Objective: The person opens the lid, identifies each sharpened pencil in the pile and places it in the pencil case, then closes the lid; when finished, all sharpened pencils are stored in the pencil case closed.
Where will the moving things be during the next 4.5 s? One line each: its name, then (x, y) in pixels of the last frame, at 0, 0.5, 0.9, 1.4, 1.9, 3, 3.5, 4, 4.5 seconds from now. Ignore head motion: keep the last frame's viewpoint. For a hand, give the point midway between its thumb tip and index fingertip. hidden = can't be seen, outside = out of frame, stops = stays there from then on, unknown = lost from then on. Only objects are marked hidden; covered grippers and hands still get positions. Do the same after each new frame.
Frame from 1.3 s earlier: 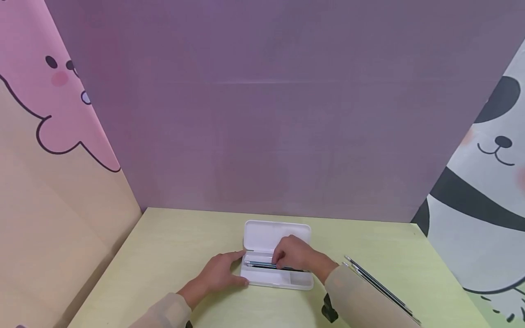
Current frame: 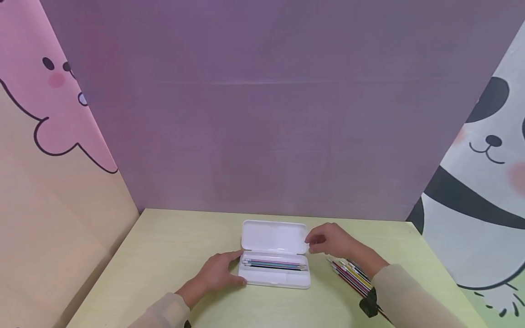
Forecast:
dark blue striped pencil: (372, 280) (372, 280) (372, 280) (372, 280) (373, 278) (356, 253) (320, 243) (287, 250) (273, 258)
right hand: (316, 244) (348, 245) (366, 257) (374, 266) (373, 268) (354, 246) (322, 238) (293, 245) (276, 254)

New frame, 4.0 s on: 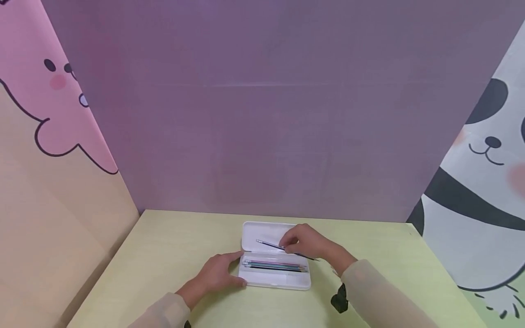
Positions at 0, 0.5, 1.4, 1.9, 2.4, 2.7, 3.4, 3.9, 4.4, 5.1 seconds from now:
dark blue striped pencil: (287, 251) (272, 259) stops
right hand: (292, 246) (276, 255) (278, 262) (281, 258) (298, 250) (319, 249) (362, 265) (372, 271) stops

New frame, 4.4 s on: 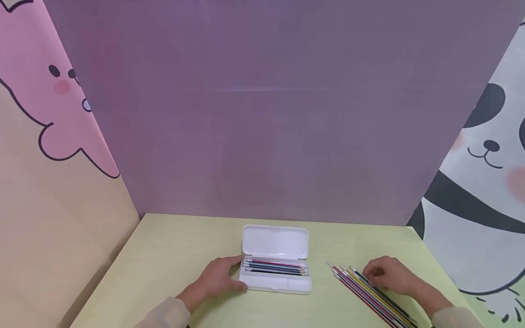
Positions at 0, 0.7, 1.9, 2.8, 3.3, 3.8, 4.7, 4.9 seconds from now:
black striped pencil: (382, 293) (381, 288) (320, 252) (275, 259) (274, 263) stops
right hand: (372, 275) (371, 273) (316, 244) (273, 254) (274, 261) (274, 264) (281, 261) (292, 256)

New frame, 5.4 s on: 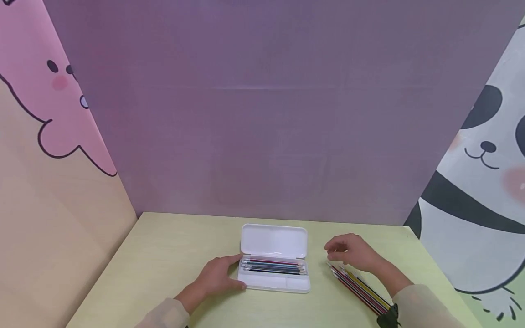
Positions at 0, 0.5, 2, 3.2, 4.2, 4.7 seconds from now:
dark striped pencil: (382, 297) (382, 297) (381, 296) (370, 274) (281, 260) (271, 264)
right hand: (333, 251) (363, 263) (374, 278) (357, 257) (278, 254) (269, 263)

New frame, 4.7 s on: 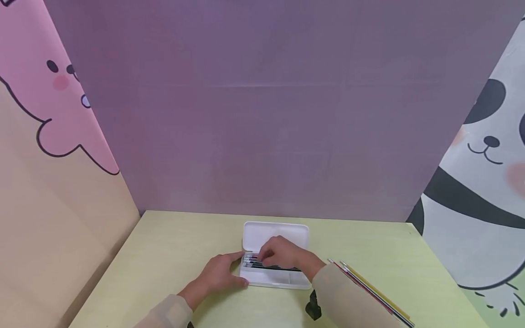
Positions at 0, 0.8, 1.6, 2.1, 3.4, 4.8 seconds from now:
white plastic pencil case: (276, 257) (276, 257) (276, 257) (276, 257) (276, 258) (276, 269)
left hand: (257, 263) (257, 263) (256, 262) (256, 253) stops
right hand: (271, 260) (274, 261) (314, 253) (318, 254) (318, 256) (318, 260)

